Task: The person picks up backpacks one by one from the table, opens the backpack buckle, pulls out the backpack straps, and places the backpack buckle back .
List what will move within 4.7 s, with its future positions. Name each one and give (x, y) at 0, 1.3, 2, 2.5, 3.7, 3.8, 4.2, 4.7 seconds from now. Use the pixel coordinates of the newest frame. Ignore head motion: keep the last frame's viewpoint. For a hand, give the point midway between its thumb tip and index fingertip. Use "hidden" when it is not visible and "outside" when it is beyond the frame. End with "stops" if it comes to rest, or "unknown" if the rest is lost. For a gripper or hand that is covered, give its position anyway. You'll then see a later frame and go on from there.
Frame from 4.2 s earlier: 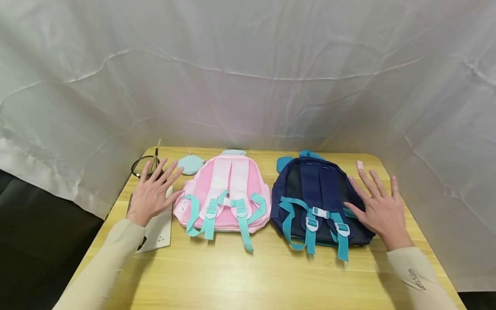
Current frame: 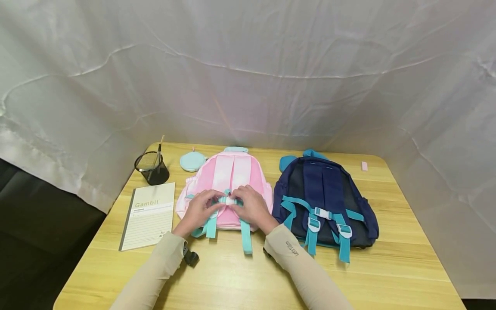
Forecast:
mint chest strap with white buckle: (228, 201) (226, 199) (226, 199) (224, 197) (220, 194) (219, 193) (219, 195) (216, 196)
left hand: (227, 201) (224, 199) (223, 198) (222, 197) (222, 195) (220, 194) (217, 192) (215, 194)
right hand: (232, 203) (236, 203) (234, 202) (232, 199) (226, 192) (227, 192) (227, 193) (222, 197)

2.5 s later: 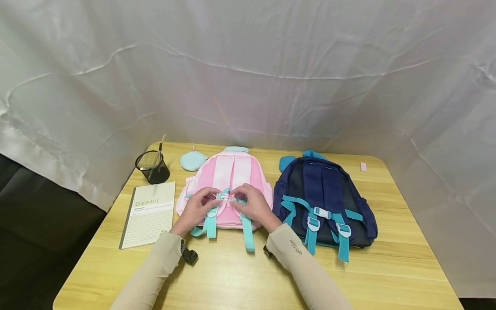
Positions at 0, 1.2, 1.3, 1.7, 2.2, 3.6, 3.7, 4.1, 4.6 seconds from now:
mint chest strap with white buckle: (224, 196) (221, 193) (220, 192) (219, 194) (216, 195) (213, 193) stops
left hand: (223, 197) (223, 194) (221, 193) (217, 191) (215, 193) stops
right hand: (232, 199) (226, 191) (227, 191) (227, 192) (223, 196) (218, 194) stops

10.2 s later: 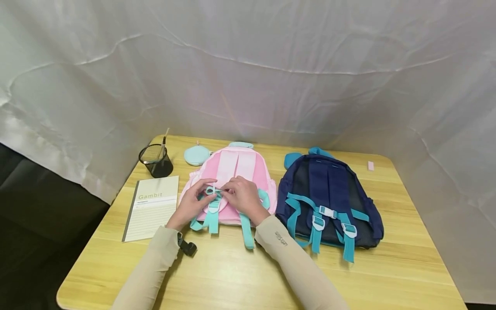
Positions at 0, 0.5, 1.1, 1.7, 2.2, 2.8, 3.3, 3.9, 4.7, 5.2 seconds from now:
mint chest strap with white buckle: (212, 190) (212, 190) (212, 190) (216, 188) (221, 187) (221, 187) stops
left hand: (218, 188) (218, 188) (218, 187) (219, 189) (220, 191) (223, 194) stops
right hand: (222, 191) (220, 190) (221, 190) (222, 186) (227, 184) (227, 187) (227, 185) stops

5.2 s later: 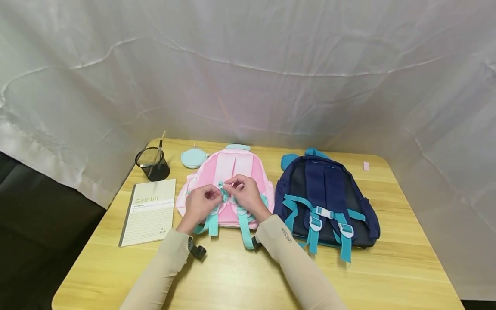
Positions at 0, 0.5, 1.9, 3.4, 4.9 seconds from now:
left hand: (223, 196) (223, 193) (223, 193) (218, 184) (222, 188)

